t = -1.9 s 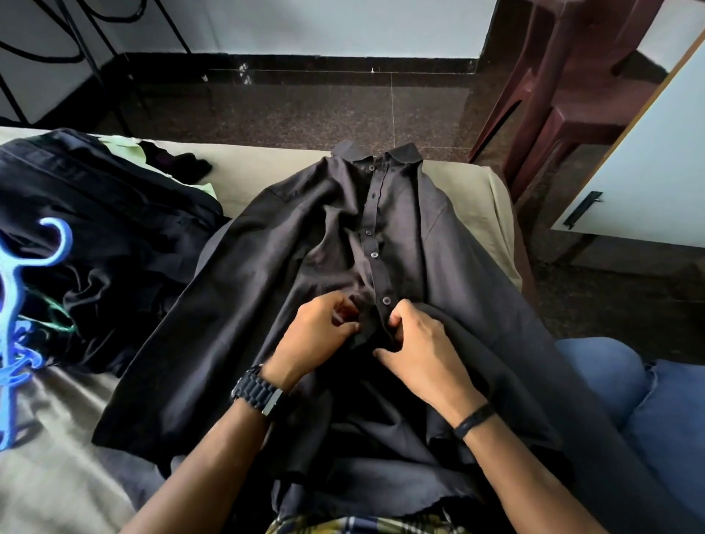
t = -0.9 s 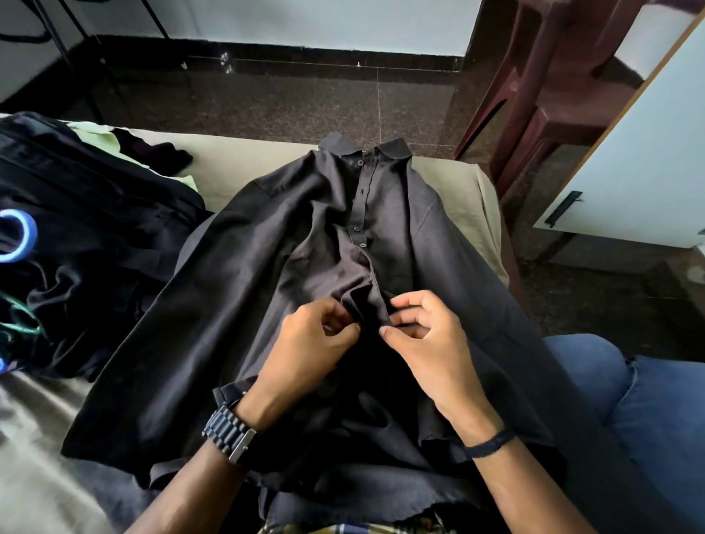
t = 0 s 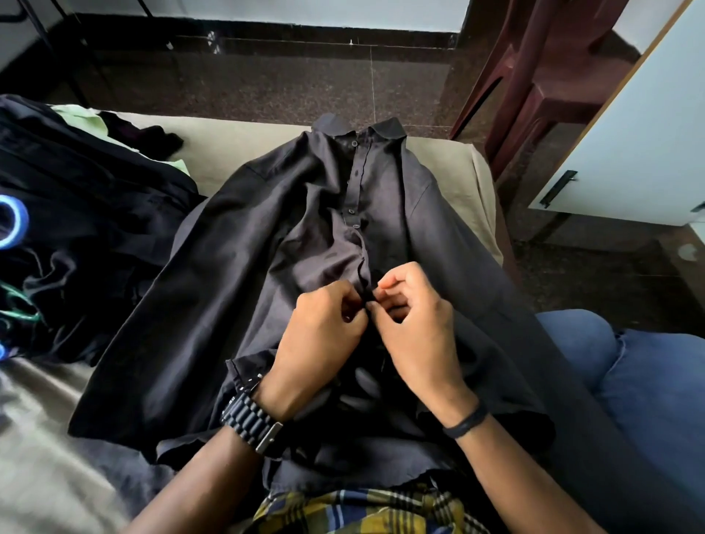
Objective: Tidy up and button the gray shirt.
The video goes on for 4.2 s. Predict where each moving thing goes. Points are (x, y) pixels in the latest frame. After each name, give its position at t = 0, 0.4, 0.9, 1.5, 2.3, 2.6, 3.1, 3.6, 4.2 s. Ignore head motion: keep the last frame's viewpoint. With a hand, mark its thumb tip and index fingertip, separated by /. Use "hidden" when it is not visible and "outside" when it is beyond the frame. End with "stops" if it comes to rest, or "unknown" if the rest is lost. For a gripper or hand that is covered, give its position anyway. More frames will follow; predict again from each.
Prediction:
left hand: (362, 306)/(361, 312) (362, 306)/(360, 313) (363, 305)/(365, 313) (371, 297)/(383, 304) (361, 298)/(359, 303) (339, 346)/(350, 333) (326, 352)/(336, 341) (336, 351)/(341, 351) (335, 346)/(345, 345)
right hand: (368, 305)/(380, 289) (373, 301)/(390, 286) (368, 305)/(377, 284) (377, 298)/(391, 277) (353, 338)/(383, 310) (396, 344)/(393, 324) (372, 364)/(388, 353) (382, 360)/(392, 365) (395, 381)/(391, 373)

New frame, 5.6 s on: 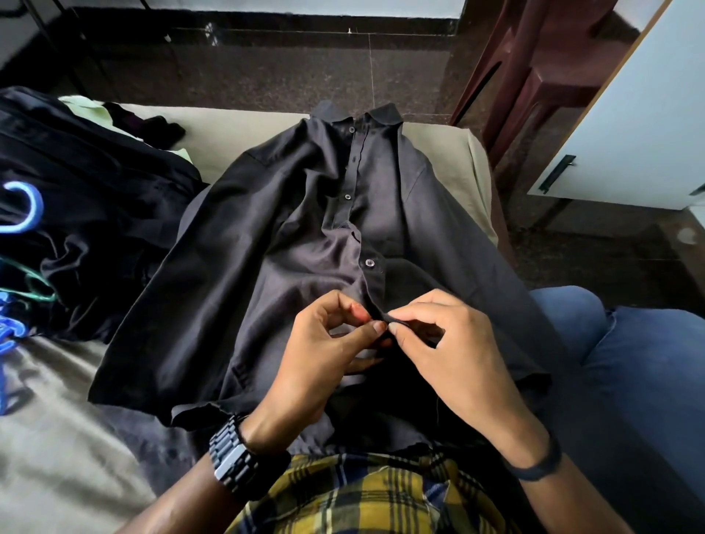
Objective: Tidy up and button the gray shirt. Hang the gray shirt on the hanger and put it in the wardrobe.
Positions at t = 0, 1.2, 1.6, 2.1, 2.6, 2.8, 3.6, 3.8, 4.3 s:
gray button-up shirt: (355, 270) (354, 269) (354, 264) (353, 257) (355, 270) (350, 273) (317, 234) stops
light blue plastic hanger: (15, 226) (15, 226) (15, 226) (15, 226) (15, 226) (15, 226) (15, 226) (15, 226) outside
left hand: (384, 324)/(368, 322) (376, 313)/(363, 305) (382, 310)/(362, 297) (373, 295)/(366, 290) (368, 344)/(368, 317) (350, 331)/(355, 322) (291, 254)/(296, 231) (158, 219)/(136, 188) (91, 284)/(52, 265)
right hand: (391, 321)/(385, 312) (387, 325)/(393, 303) (390, 315)/(407, 294) (378, 320)/(399, 293) (371, 359)/(363, 352) (370, 315)/(363, 314) (330, 268)/(308, 253) (201, 232)/(182, 234) (21, 231)/(15, 201)

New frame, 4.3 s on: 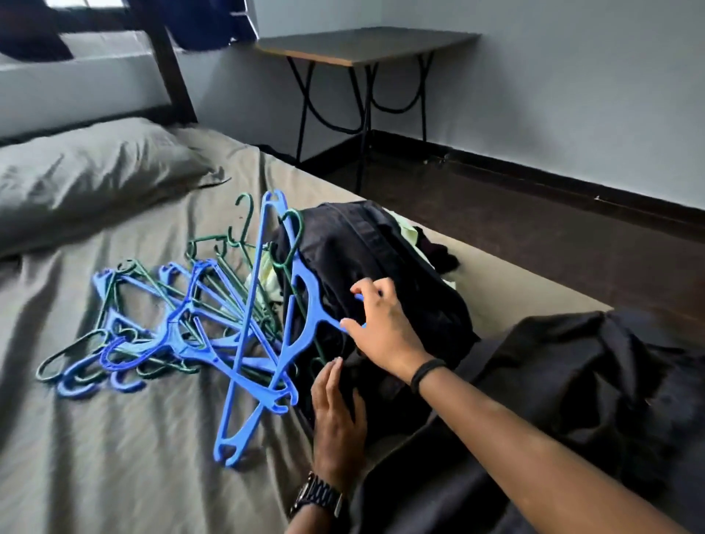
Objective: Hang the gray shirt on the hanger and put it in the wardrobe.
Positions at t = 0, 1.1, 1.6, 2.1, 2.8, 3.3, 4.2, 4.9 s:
gray button-up shirt: (562, 440) (562, 440) (562, 440) (562, 440) (562, 440) (562, 440) (596, 465) (602, 474)
light blue plastic hanger: (303, 317) (375, 316) (387, 293) (381, 251) (484, 222) outside outside outside
green plastic hanger: (293, 297) (293, 297) (305, 293) (299, 293) (305, 306) (305, 306) hidden hidden
left hand: (354, 387)/(338, 354) (327, 343)/(328, 330) (324, 349)/(333, 354) (328, 351)/(305, 323) (381, 324)/(369, 287) (585, 349)/(571, 334) (620, 318)/(602, 299) (625, 325)/(620, 324)
right hand: (341, 322)/(349, 296) (430, 274)/(421, 277) (424, 290)/(425, 271) (414, 309)/(407, 289) (479, 298)/(476, 267) (698, 383)/(691, 362) outside outside

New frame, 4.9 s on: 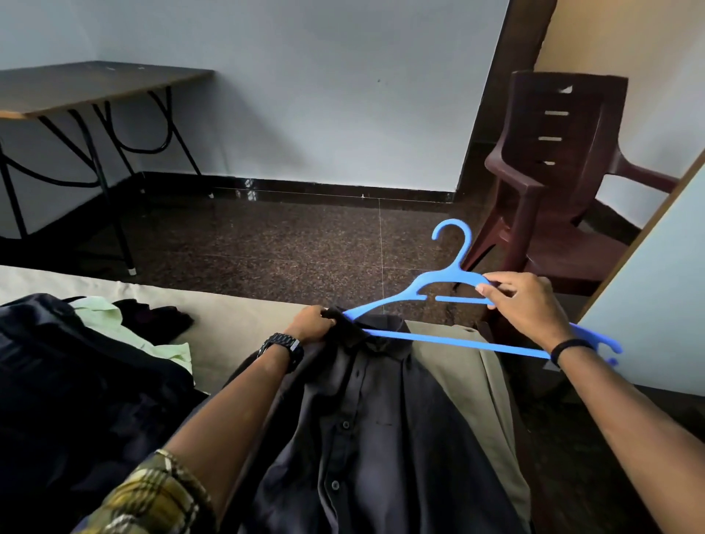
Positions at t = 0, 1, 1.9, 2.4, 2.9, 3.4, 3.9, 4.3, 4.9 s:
gray button-up shirt: (358, 451) (344, 452) (365, 438) (366, 441) (382, 484) hidden hidden hidden hidden
light blue plastic hanger: (446, 286) (345, 282) (334, 276) (334, 283) (357, 246) (408, 100) outside outside outside
left hand: (331, 324)/(333, 322) (327, 290)/(327, 278) (317, 284)/(325, 285) (315, 286)/(318, 285) (346, 238)/(333, 252) (390, 106)/(354, 113) outside outside outside
right hand: (480, 287)/(482, 276) (393, 312)/(390, 314) (460, 318)/(454, 309) (471, 291)/(448, 288) (452, 253)/(441, 242) (461, 172)/(471, 138) outside outside outside

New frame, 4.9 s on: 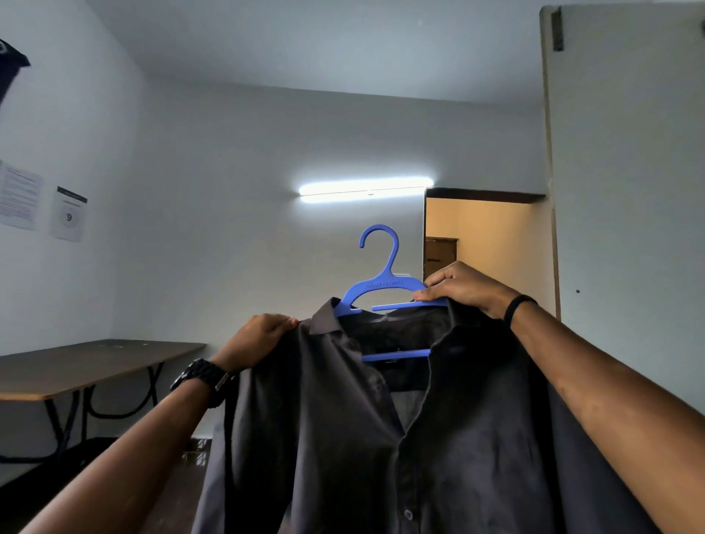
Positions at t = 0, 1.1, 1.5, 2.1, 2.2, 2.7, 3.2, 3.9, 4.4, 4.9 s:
gray button-up shirt: (402, 446) (415, 454) (396, 450) (389, 450) (389, 447) (356, 389) (382, 421) outside outside outside
light blue plastic hanger: (388, 284) (407, 283) (402, 282) (386, 275) (391, 263) (399, 145) (391, 189) outside outside outside
left hand: (293, 321)/(292, 340) (279, 359)/(279, 348) (253, 343)/(268, 351) (348, 285)/(340, 295) (352, 274)/(344, 282) (336, 155)/(339, 150) (331, 192)/(328, 201) outside outside outside
right hand: (412, 294)/(419, 304) (430, 295)/(436, 307) (426, 298)/(427, 307) (409, 289)/(410, 290) (417, 282)/(417, 273) (444, 206)/(448, 205) (449, 212)/(453, 219) outside outside outside

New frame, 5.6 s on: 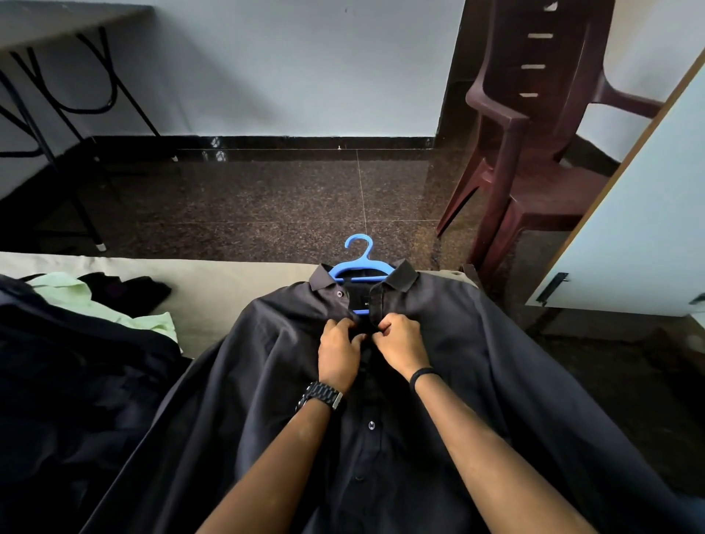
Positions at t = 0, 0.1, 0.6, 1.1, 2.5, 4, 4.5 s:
gray button-up shirt: (371, 418) (372, 422) (372, 422) (371, 421) (369, 388) stops
left hand: (360, 333)/(352, 326) (359, 332)/(353, 329) (363, 330)/(369, 329) (361, 326)/(370, 332) (352, 271)/(351, 275) (356, 286)/(358, 290) (361, 292)/(363, 285)
right hand: (378, 333)/(379, 331) (380, 332)/(379, 329) (377, 330)/(371, 325) (372, 328)/(372, 328) (374, 264)/(374, 280) (367, 288)/(361, 289) (360, 281)/(362, 283)

